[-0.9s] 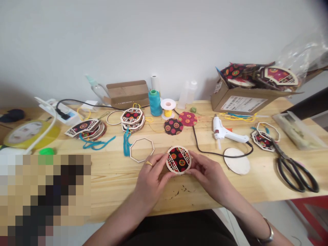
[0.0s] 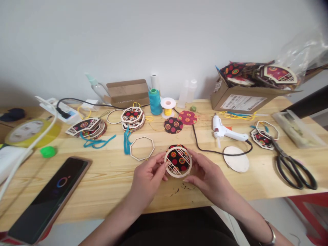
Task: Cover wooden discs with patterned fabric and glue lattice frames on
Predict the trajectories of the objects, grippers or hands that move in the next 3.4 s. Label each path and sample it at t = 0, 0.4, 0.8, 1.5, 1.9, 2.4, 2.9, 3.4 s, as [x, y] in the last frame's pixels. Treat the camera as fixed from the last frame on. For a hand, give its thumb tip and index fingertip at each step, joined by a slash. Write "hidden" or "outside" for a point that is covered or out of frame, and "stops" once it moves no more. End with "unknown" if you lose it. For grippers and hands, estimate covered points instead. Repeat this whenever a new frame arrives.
left hand: [168, 163]/[170, 153] [173, 169]/[171, 153] [172, 166]/[168, 152] [173, 166]/[168, 154] [174, 166]/[168, 154] [166, 161]/[166, 152] [161, 158]/[163, 146] [161, 161]/[162, 147]
right hand: [185, 175]/[184, 150] [188, 168]/[184, 148] [187, 164]/[182, 147] [186, 166]/[180, 148] [186, 166]/[180, 148] [186, 168]/[181, 147] [182, 170]/[189, 146] [181, 172]/[188, 152]

